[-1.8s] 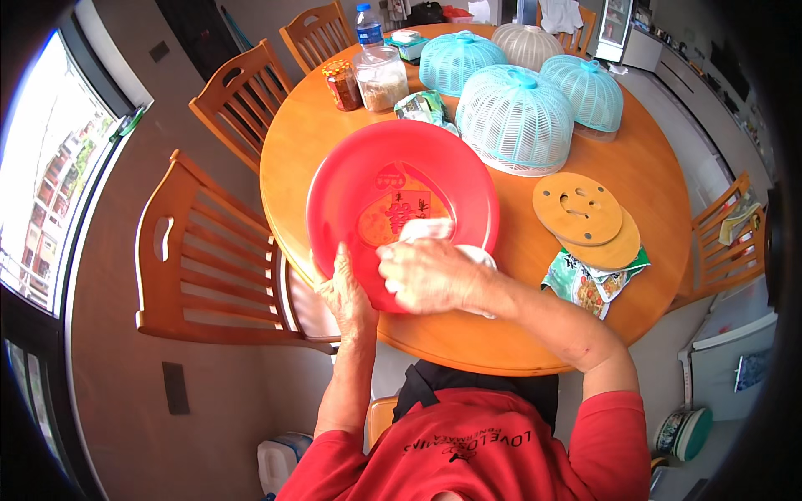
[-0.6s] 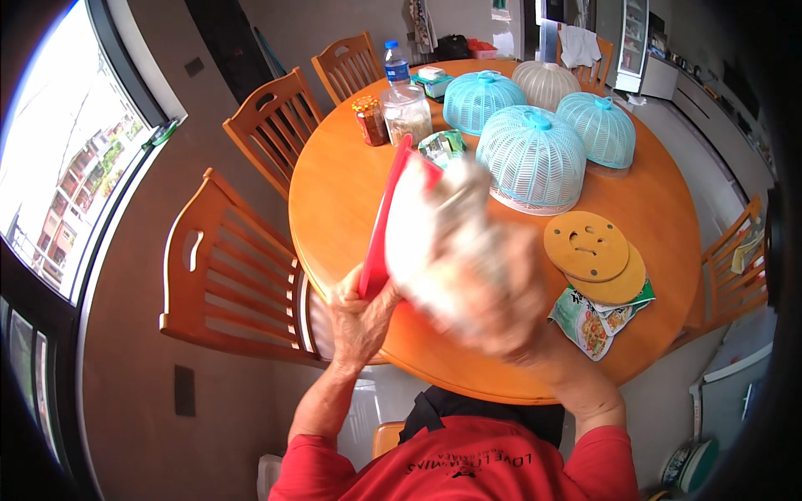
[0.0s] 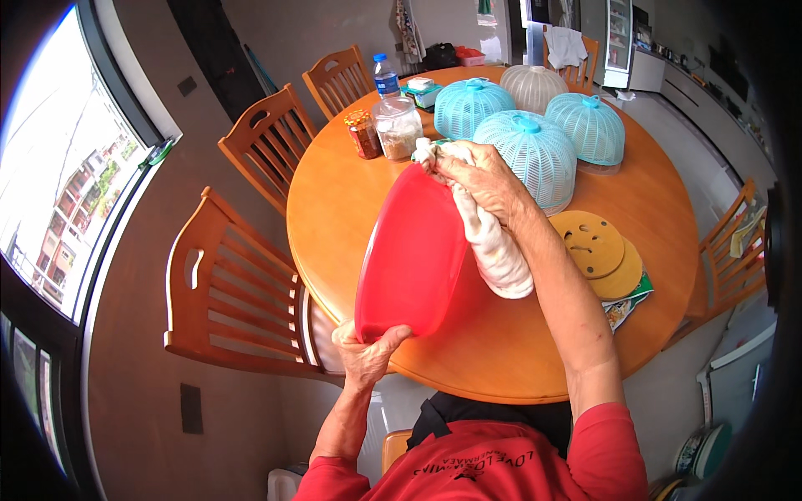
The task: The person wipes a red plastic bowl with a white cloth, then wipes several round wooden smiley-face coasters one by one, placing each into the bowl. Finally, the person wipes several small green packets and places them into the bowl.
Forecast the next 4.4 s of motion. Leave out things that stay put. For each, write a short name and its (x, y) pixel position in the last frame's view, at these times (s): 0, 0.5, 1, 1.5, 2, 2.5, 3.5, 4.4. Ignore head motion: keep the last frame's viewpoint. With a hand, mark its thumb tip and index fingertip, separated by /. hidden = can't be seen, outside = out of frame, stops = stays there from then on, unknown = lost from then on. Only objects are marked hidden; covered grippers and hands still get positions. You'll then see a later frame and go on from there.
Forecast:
red plastic bowl: (411, 253) (417, 225) (371, 252) (347, 254) (392, 251) (385, 222) (385, 245) (380, 265)
white cloth: (486, 232) (362, 267) (451, 229) (427, 236) (435, 213) (371, 265) (486, 204) (407, 170)
left hand: (412, 322)/(396, 316) (390, 296)/(365, 290) (343, 327)/(324, 286) (312, 307)/(315, 282) (362, 299)/(351, 274) (287, 300)/(316, 256) (290, 327)/(314, 276) (312, 337)/(329, 294)
right hand: (432, 158)/(427, 160) (367, 331)/(349, 309) (430, 174)/(424, 177) (426, 266)/(422, 234) (406, 167)/(402, 145) (370, 324)/(364, 312) (472, 178)/(466, 166) (413, 171)/(407, 157)

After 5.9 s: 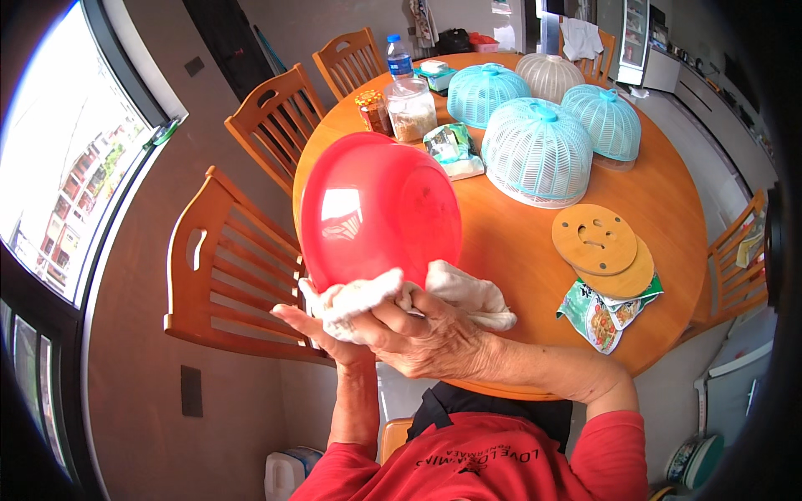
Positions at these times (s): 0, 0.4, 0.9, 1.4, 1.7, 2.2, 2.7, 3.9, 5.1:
red plastic bowl: (381, 213) (376, 277) (368, 240) (326, 217) (388, 215) (393, 222) (379, 227) (413, 221) (413, 221)
white cloth: (401, 298) (373, 189) (474, 241) (413, 247) (370, 267) (492, 296) (480, 280) (571, 342) (624, 320)
round wooden smiley-face coaster: (595, 239) (595, 239) (595, 239) (595, 239) (595, 239) (595, 239) (595, 239) (595, 239) (570, 260)
left hand: (270, 313)/(309, 258) (330, 314)/(351, 278) (300, 291)/(314, 256) (299, 280)/(314, 241) (311, 296)/(346, 247) (421, 289)/(407, 283) (414, 294)/(400, 283) (544, 269)/(530, 259) (534, 258)/(529, 262)
right hand: (382, 344)/(367, 320) (396, 221)/(384, 199) (460, 194)/(456, 177) (411, 277)/(415, 259) (386, 326)/(368, 302) (480, 282)/(490, 246) (443, 304)/(442, 249) (577, 349)/(568, 330) (634, 329)/(640, 305)

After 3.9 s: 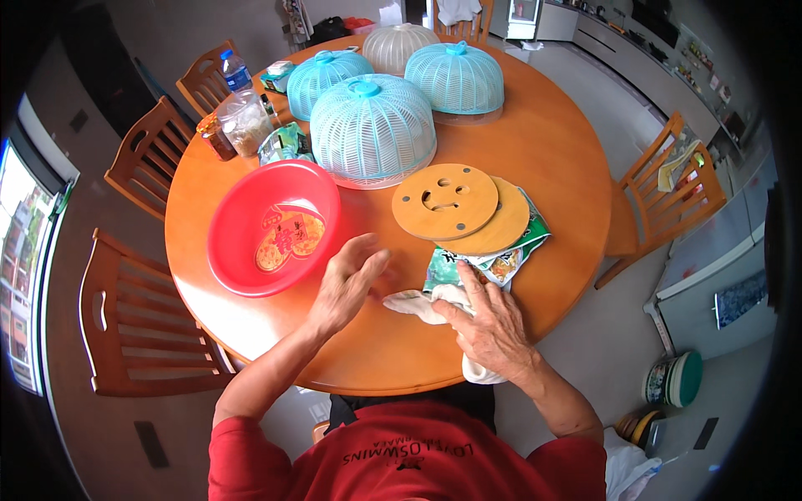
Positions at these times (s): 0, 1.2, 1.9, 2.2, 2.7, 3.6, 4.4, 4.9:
white cloth: (451, 316) (508, 288) (533, 270) (542, 269) (535, 269) (497, 302) (514, 297) (526, 285)
round wooden smiley-face coaster: hidden hidden (444, 247) (472, 273) hidden hidden hidden (460, 296)
round wooden smiley-face coaster: (445, 202) (423, 232) (446, 259) (473, 286) (460, 289) (452, 302) (457, 301) (462, 307)
left hand: (385, 248)/(379, 239) (390, 235)/(387, 241) (414, 278)/(412, 252) (434, 280)/(436, 254) (430, 257)/(420, 244) (441, 276)/(443, 244) (432, 271)/(421, 246) (435, 270)/(466, 239)
right hand: (463, 321)/(443, 304) (533, 283)/(534, 256) (556, 273)/(560, 245) (556, 267)/(561, 239) (553, 271)/(561, 245) (512, 296)/(521, 265) (523, 294)/(538, 266) (545, 284)/(551, 260)

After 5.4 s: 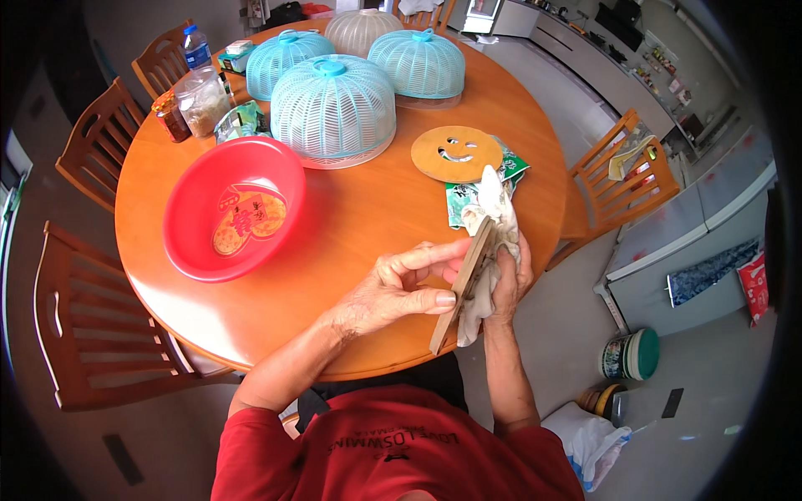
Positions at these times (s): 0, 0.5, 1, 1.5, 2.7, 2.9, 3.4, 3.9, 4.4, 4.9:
white cloth: (491, 232) (452, 234) (423, 235) (423, 235) (423, 235) (423, 235) (352, 280) (379, 233) (333, 320) (385, 277)
round wooden smiley-face coaster: (459, 283) (407, 266) (356, 240) (373, 249) (343, 268) (340, 270) (379, 246) (379, 250) (385, 264) (370, 276)
round wooden smiley-face coaster: (466, 286) (415, 267) (364, 242) (383, 251) (472, 142) (451, 146) stops
left hand: (453, 305)/(467, 239) (380, 267)/(401, 225) (334, 277)/(336, 216) (357, 259)/(363, 228) (305, 271)/(314, 257) (293, 270)/(306, 258) (312, 251)/(340, 247) (331, 250)/(353, 245) (294, 247)/(339, 237) (336, 259)/(342, 241)
right hand: (504, 249)/(507, 226) (459, 232)/(466, 204) (383, 252)/(394, 203) (383, 257)/(384, 232) (466, 143)/(466, 140) (423, 179)/(430, 143) (366, 299)/(355, 263) (390, 192)/(390, 175) (339, 287)/(325, 274) (409, 274)/(399, 249)

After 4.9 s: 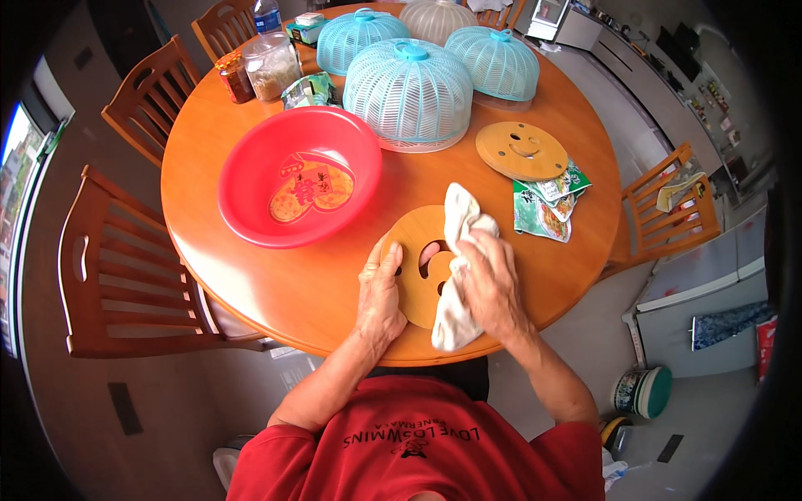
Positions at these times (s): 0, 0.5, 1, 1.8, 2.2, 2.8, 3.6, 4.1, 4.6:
white cloth: (459, 269) (425, 257) (426, 329) (464, 274) (417, 329) (504, 299) (482, 265) (435, 246) (417, 286)
round wooden smiley-face coaster: (430, 266) (415, 248) (436, 255) (428, 254) (438, 244) (448, 266) (433, 239) (433, 250) (444, 244)
left hand: (399, 243)/(405, 226) (389, 231)/(400, 214) (351, 225)/(407, 224) (375, 230)/(396, 221) (342, 237)/(388, 234) (414, 249)/(410, 226) (397, 226)/(404, 207) (410, 235)/(410, 218) (365, 221)/(422, 224)
right hand: (468, 270)/(464, 243) (433, 224)/(426, 185) (430, 328)/(405, 319) (481, 258)/(479, 227) (405, 299)/(395, 273) (498, 255)/(495, 232) (478, 273)/(480, 241) (434, 215)/(432, 193) (407, 266)/(387, 239)

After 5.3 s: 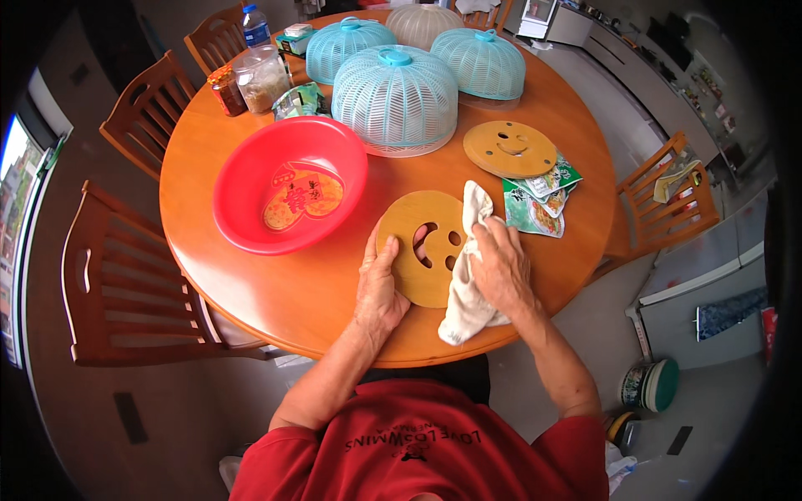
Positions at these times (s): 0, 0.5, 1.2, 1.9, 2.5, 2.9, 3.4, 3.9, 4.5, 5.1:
white cloth: (471, 269) (444, 248) (426, 321) (431, 266) (446, 246) (468, 306) (428, 324) (481, 323) stops
round wooden smiley-face coaster: (430, 249) (424, 244) (435, 243) (415, 246) (426, 254) (436, 261) (447, 248) (374, 180) (292, 177) (293, 192)
left hand: (395, 235)/(391, 214) (398, 238)/(395, 219) (378, 221)/(413, 213) (385, 229)/(396, 216) (394, 235)/(399, 218) (396, 236)/(404, 219) (397, 233)/(421, 223) (322, 177)/(307, 140) (261, 158)/(252, 150) (269, 193)/(257, 177)
right hand: (477, 255)/(477, 227) (456, 222)/(455, 192) (434, 315)/(410, 288) (431, 246)/(424, 214) (452, 217)/(456, 196) (473, 298)/(476, 267) (433, 322)/(415, 296) (487, 325)/(481, 302) (486, 324)/(480, 301) (480, 321)/(475, 297)

